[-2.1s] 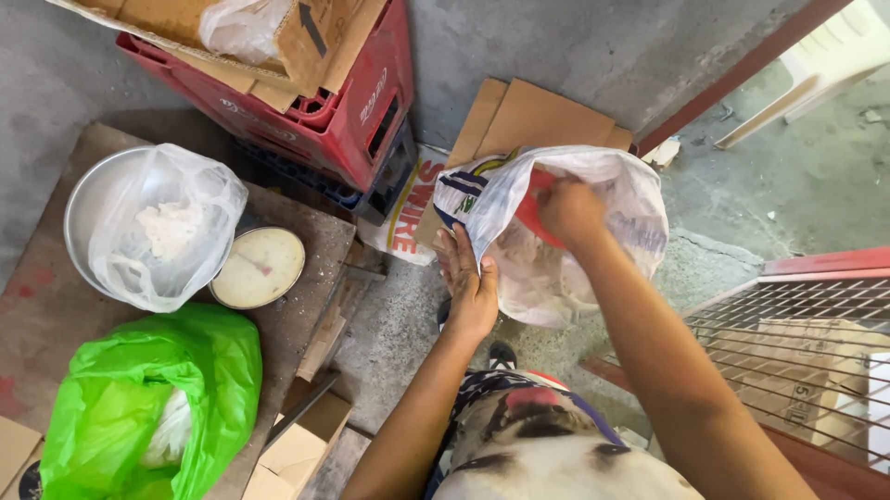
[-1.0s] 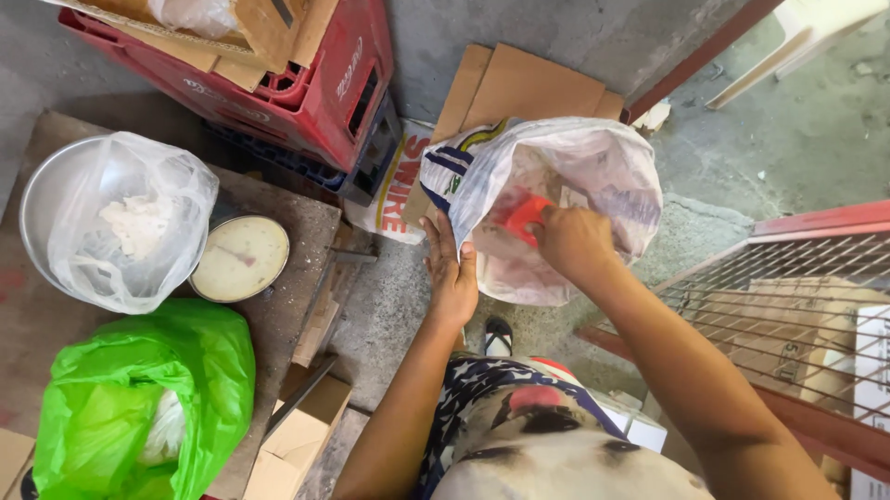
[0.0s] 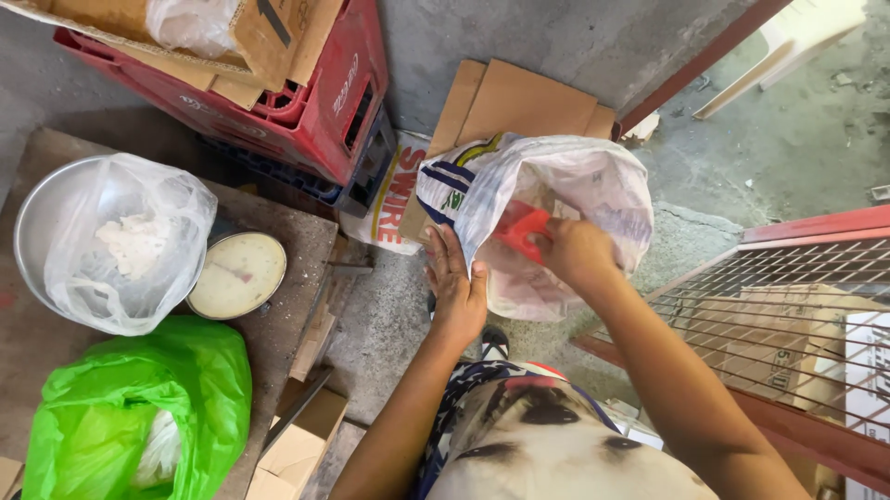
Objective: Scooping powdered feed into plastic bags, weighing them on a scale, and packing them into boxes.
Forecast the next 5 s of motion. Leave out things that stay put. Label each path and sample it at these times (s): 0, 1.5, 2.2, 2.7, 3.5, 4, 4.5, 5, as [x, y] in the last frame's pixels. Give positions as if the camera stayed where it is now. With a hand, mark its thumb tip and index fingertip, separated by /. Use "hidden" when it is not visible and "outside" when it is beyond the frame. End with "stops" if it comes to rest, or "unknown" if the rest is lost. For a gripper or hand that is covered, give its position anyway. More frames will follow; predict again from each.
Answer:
red plastic scoop: [523, 229] [520, 245] [539, 264] [538, 256] [508, 328] [154, 262] [138, 241] [525, 248]
left hand: [482, 261]/[443, 228] [483, 268]/[437, 234] [487, 270]/[440, 236] [490, 274]/[445, 239] [393, 384]/[344, 349] [172, 316]/[92, 307] [144, 327]/[52, 318] [419, 329]/[365, 284]
right hand: [536, 240]/[555, 239] [534, 249]/[548, 247] [546, 263]/[562, 259] [557, 265]/[572, 263] [554, 342]/[555, 326] [183, 276]/[217, 249] [173, 257]/[213, 238] [563, 260]/[559, 268]

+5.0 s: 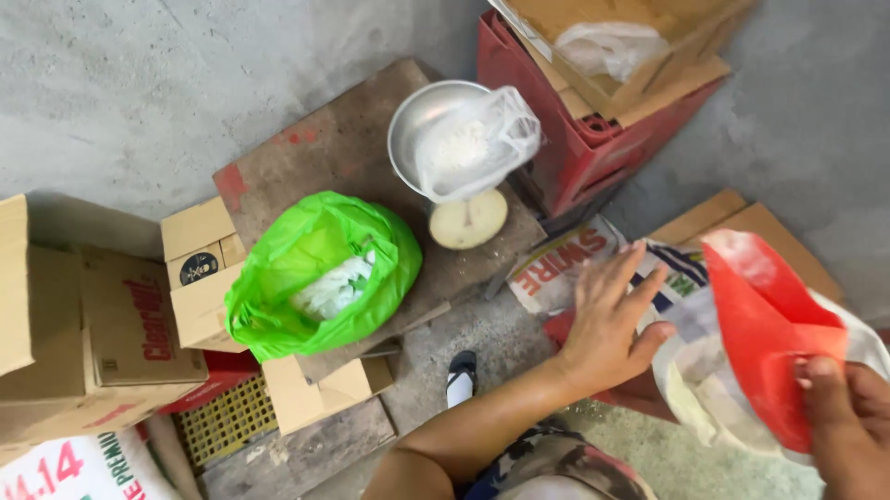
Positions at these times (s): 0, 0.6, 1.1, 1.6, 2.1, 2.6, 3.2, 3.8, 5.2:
red plastic scoop: [772, 333] [755, 368] [780, 341] [769, 318] [691, 314] [756, 392] [760, 377] [688, 361] [795, 399]
left hand: [668, 329]/[659, 267] [707, 340]/[681, 282] [685, 303]/[685, 264] [688, 298]/[684, 266] [686, 309]/[683, 274] [684, 340]/[661, 291] [688, 359]/[665, 308] [724, 349]/[732, 312] [700, 426]/[707, 439]
right hand: [818, 362]/[795, 370] [778, 387]/[784, 397] [785, 360]/[788, 363] [776, 344]/[779, 347] [702, 317]/[709, 320] [775, 400]/[786, 406] [767, 390]/[782, 394] [712, 354]/[704, 358] [831, 429]/[836, 424]

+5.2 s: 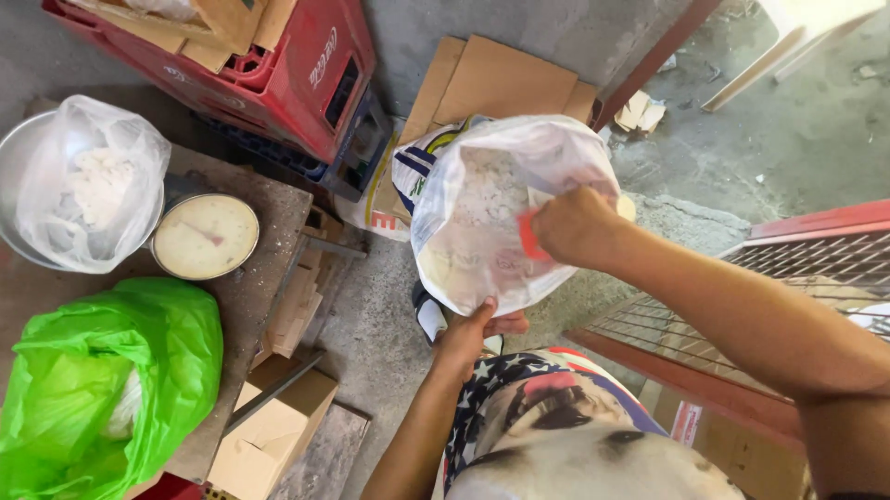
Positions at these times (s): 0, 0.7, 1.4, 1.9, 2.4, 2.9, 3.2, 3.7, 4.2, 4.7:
red plastic scoop: [533, 233] [519, 245] [506, 239] [479, 216] [491, 220] [483, 222] [507, 242] [493, 219] [476, 225] [488, 230]
left hand: [492, 299]/[511, 302] [496, 300]/[516, 298] [468, 263]/[397, 228] [434, 234]/[416, 205] [434, 237]/[413, 209] stops
right hand: [564, 241]/[567, 233] [531, 234]/[531, 229] [518, 237]/[533, 230] [490, 228]/[507, 222] [500, 223]/[515, 220] [494, 228]/[511, 224] [516, 248]/[533, 244] [501, 222]/[518, 218] [485, 228]/[499, 219] [496, 232]/[510, 224]

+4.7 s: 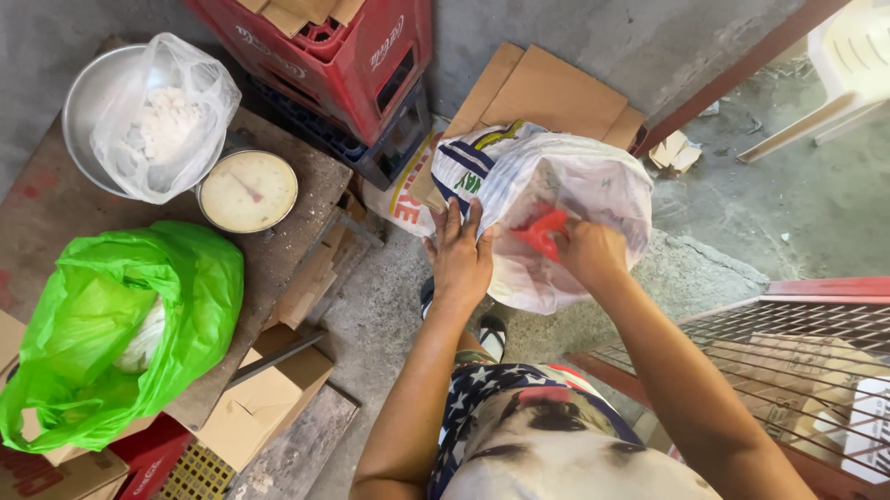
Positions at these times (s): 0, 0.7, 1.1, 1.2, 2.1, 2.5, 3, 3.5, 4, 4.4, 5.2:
red plastic scoop: [542, 232] [569, 248] [533, 231] [544, 235] [503, 273] [219, 175] [181, 114] [422, 196] [646, 268] [540, 216] [527, 231]
left hand: [492, 231]/[475, 202] [490, 235]/[475, 203] [489, 236]/[475, 203] [490, 241]/[475, 204] [348, 273]/[311, 240] [162, 229]/[104, 196] [144, 188]/[100, 164] [338, 257]/[300, 215] [499, 236]/[472, 197] [501, 215]/[486, 173] [482, 198]/[481, 165]
right hand: [551, 235]/[566, 230] [583, 248]/[594, 246] [547, 240]/[561, 237] [558, 242]/[567, 231] [545, 277]/[555, 264] [240, 178]/[271, 149] [201, 131]/[230, 115] [451, 207]/[460, 207] [677, 287]/[682, 294] [557, 221]/[567, 226] [550, 215]/[550, 227]

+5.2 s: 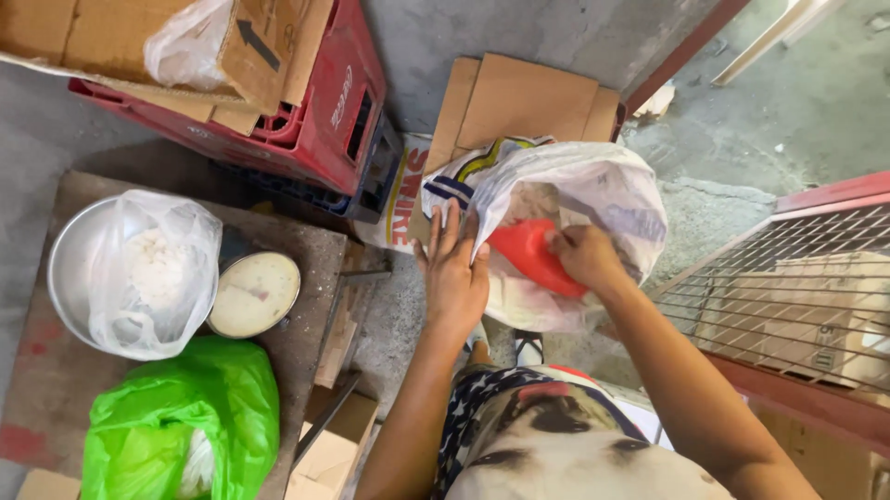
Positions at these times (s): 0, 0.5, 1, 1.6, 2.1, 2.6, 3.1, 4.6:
red plastic scoop: [534, 254] [533, 229] [541, 232] [565, 252] [552, 241] [563, 260] [538, 236] [522, 241]
right hand: [554, 234]/[557, 244] [547, 227]/[561, 227] [554, 233]/[569, 231] [578, 249]/[588, 250] [562, 248]/[582, 247] [572, 256]/[587, 255] [556, 238]/[566, 237] [534, 253]/[554, 251]

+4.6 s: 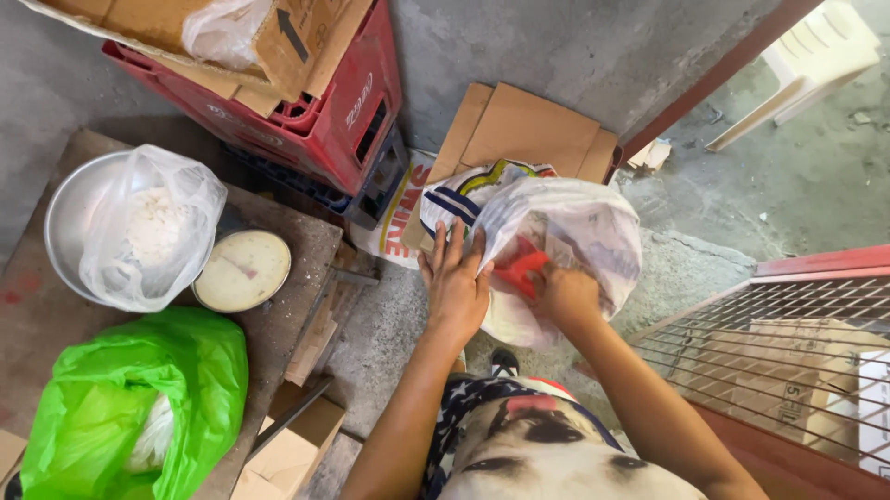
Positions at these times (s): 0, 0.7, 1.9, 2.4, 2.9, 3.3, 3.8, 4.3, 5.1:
red plastic scoop: [520, 268] [609, 323] [159, 258] [335, 286] [638, 332] [656, 305] [565, 219] [539, 249] [563, 266]
left hand: [491, 267]/[481, 235] [505, 342]/[478, 307] [136, 298]/[88, 256] [192, 361]/[112, 337] [548, 392]/[520, 356] [549, 295]/[513, 251] [492, 249]/[477, 216] [506, 250]/[491, 216] [496, 275]/[461, 244]
right hand: [531, 280]/[550, 281] [645, 338]/[653, 332] [184, 278]/[215, 268] [364, 304]/[389, 290] [675, 360]/[677, 359] [685, 316]/[704, 328] [578, 228]/[586, 233] [558, 253]/[570, 247] [576, 268]/[586, 260]

